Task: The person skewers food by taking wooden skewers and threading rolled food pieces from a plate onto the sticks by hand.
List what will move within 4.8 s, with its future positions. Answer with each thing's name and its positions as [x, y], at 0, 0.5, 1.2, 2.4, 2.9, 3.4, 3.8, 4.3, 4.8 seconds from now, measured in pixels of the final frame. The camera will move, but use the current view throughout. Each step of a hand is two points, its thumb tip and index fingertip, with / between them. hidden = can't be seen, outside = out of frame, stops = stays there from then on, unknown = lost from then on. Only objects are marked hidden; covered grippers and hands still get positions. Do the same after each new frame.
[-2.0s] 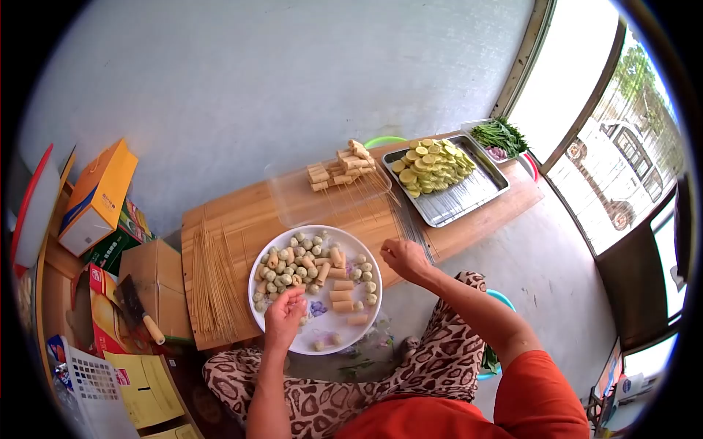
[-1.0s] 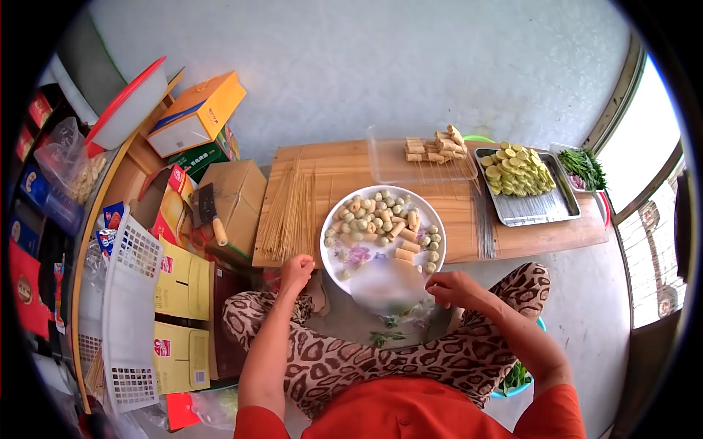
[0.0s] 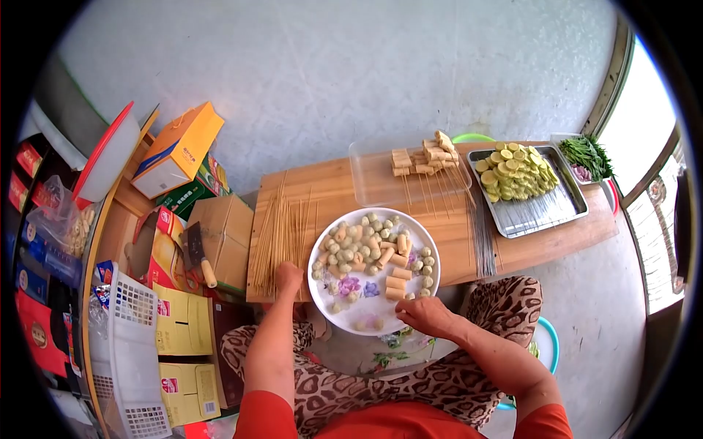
thin wooden skewer: hidden [286, 237] [427, 255] [426, 260] [435, 254] [438, 254] [445, 247] [453, 245] [467, 248]
left hand: [296, 271]/[296, 274] [293, 267]/[296, 270] [339, 293]/[332, 291] [332, 278]/[330, 277] [348, 270]/[348, 260] [356, 265]/[359, 253] [396, 263]/[390, 249] [415, 274]/[417, 258] [428, 267]/[429, 252]
right hand: [401, 316]/[401, 310] [398, 312]/[398, 306] [417, 271]/[407, 276] [426, 264]/[412, 268] [434, 262]/[419, 266] [439, 259]/[423, 265] [443, 260]/[429, 267] [450, 255]/[435, 261] [466, 251]/[450, 257]

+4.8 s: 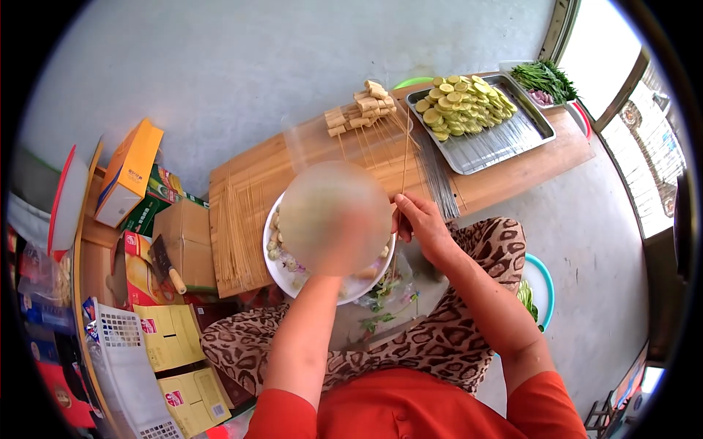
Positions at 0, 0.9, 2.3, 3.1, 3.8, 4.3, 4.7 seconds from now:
thin wooden skewer: [402, 194] [396, 196] [337, 285] [337, 286] [339, 278] [355, 268] [359, 270]
beige food roll: hidden hidden [268, 232] [268, 231] [295, 234] [317, 223] [318, 230]
left hand: [377, 222]/[375, 206] [345, 270]/[344, 259] [257, 233]/[269, 230] [259, 234]/[269, 231] [285, 238]/[295, 235] [317, 256]/[315, 250] [315, 245]/[310, 241]
right hand: [401, 197]/[386, 207] [393, 210]/[379, 218] [329, 284]/[321, 286] [331, 284]/[323, 287] [328, 272]/[322, 276] [342, 249]/[332, 253] [346, 256]/[336, 260]

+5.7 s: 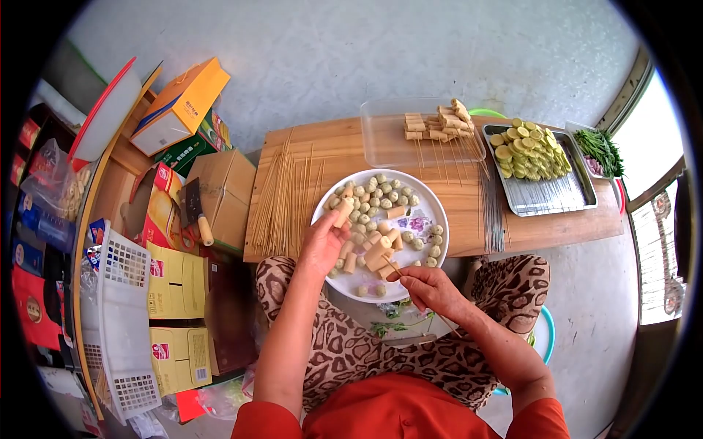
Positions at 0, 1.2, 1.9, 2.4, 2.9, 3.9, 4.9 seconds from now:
thin wooden skewer: [413, 286] [408, 280] [423, 270] [418, 286] [415, 285] [405, 281] [416, 281]
beige food roll: [377, 252] [379, 238] [401, 229] [388, 252] [383, 254] [377, 245] [391, 249]
beige food roll: [343, 213] [373, 227] [396, 218] [378, 243] [373, 244] [370, 234] [382, 239]
beige food roll: hidden hidden hidden [346, 213] [346, 215] [364, 222] [373, 230]
left hand: [334, 210]/[340, 211] [369, 226]/[376, 224] [386, 258]/[379, 254] [335, 211]/[342, 213] [338, 210]/[344, 212] [358, 220]/[364, 217] [344, 228]/[346, 223]
right hand: [404, 279]/[391, 282] [399, 265]/[387, 268] [418, 257]/[406, 259] [410, 278]/[398, 283] [406, 278]/[393, 281] [396, 270]/[385, 274] [410, 275]/[397, 278]

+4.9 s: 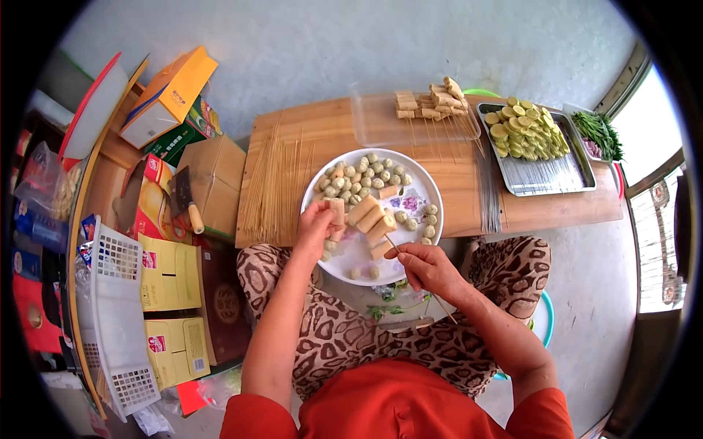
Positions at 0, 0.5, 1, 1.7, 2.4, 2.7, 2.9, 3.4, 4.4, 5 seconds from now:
thin wooden skewer: [409, 262] [404, 266] [400, 270] [394, 267] [390, 260] [390, 260] [388, 257] [374, 244] [426, 131] [428, 125]
beige food roll: [381, 229] [374, 235] [367, 240] [364, 235] [363, 232] [362, 231] [360, 226] [343, 219] [417, 104] [419, 99]
beige food roll: [371, 218] [364, 224] [356, 230] [354, 226] [355, 223] [355, 222] [352, 217] [335, 210] [415, 100] [419, 95]
beige food roll: [361, 210] [354, 215] [346, 221] [345, 218] [347, 214] [347, 214] [345, 207] [328, 201] [413, 96] [417, 91]
beige food roll: [336, 212] [327, 201] [330, 201] [337, 204] [343, 203] [341, 203] [338, 198] [321, 194] [411, 92] [417, 88]
left hand: [333, 209]/[336, 204] [319, 198]/[324, 196] [321, 196]/[326, 195] [329, 200]/[335, 194] [337, 203]/[343, 199] [339, 204]/[344, 201] [338, 203]/[342, 192] [330, 202]/[325, 189] [312, 197]/[313, 189] [321, 197]/[325, 188]

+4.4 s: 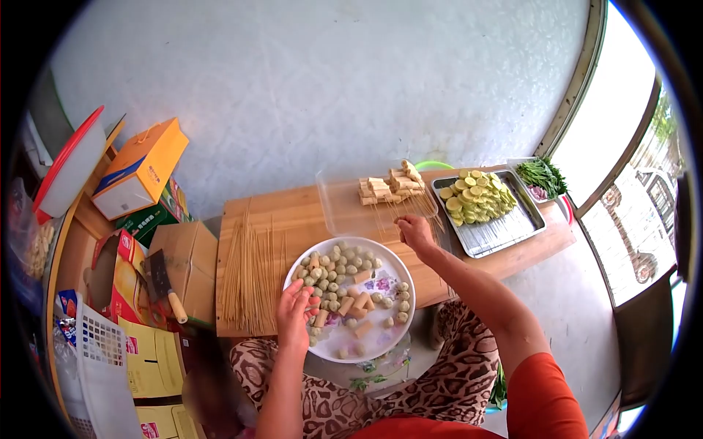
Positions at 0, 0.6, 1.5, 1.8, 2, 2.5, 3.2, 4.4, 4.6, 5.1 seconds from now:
thin wooden skewer: hidden hidden hidden hidden hidden hidden [258, 287] [399, 300] [417, 290] [405, 309]
left hand: [304, 292]/[301, 282] [313, 291]/[313, 282] [275, 305]/[274, 298] [257, 327]/[259, 325] [273, 322]/[271, 324] [267, 321]/[267, 326] [273, 328]/[271, 333] [375, 358]/[371, 359] [379, 343]/[378, 345] [345, 309]/[341, 298]
right hand: [398, 220]/[395, 223] [397, 219]/[398, 224] [409, 306]/[411, 309] [399, 347]/[400, 346] [391, 356]/[391, 355] [396, 347]/[395, 346] [396, 346]/[396, 344] [401, 316]/[392, 312] [410, 303]/[399, 306] [407, 315]/[397, 317]

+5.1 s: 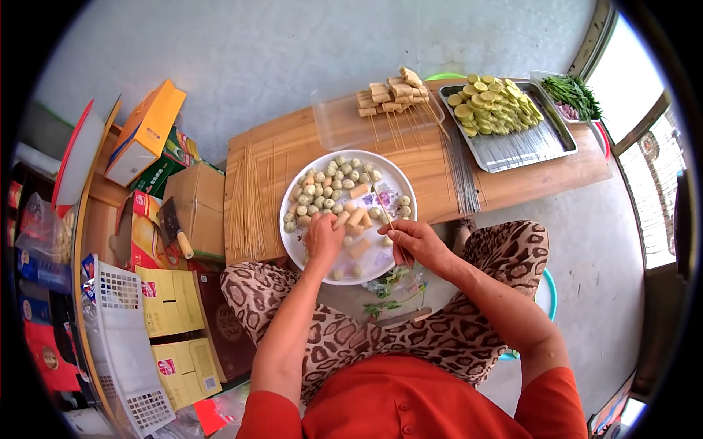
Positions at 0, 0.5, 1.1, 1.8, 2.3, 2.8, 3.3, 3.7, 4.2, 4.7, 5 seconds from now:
thin wooden skewer: [390, 225] [380, 260] [373, 252] [370, 252] [368, 252] [378, 239] [391, 234] [392, 251] [381, 254] stops
beige food roll: [341, 219] [294, 189] [304, 191] [304, 192] [312, 195] [350, 199] [366, 193] [353, 220] [343, 226] stops
beige food roll: hidden hidden hidden hidden hidden hidden [353, 216] [311, 187] [307, 189] [312, 192] [322, 196]
left hand: [337, 227]/[333, 216] [288, 191]/[295, 190] [296, 193]/[303, 196] [295, 194]/[301, 196] [304, 198]/[310, 198] [337, 205]/[346, 207] [355, 218]/[350, 213] [305, 189]/[311, 189] [298, 191]/[304, 191] [304, 195]/[308, 194] [315, 198]/[319, 197]
right hand: [391, 232]/[381, 234] [374, 257]/[360, 257] [368, 252]/[355, 253] unknown

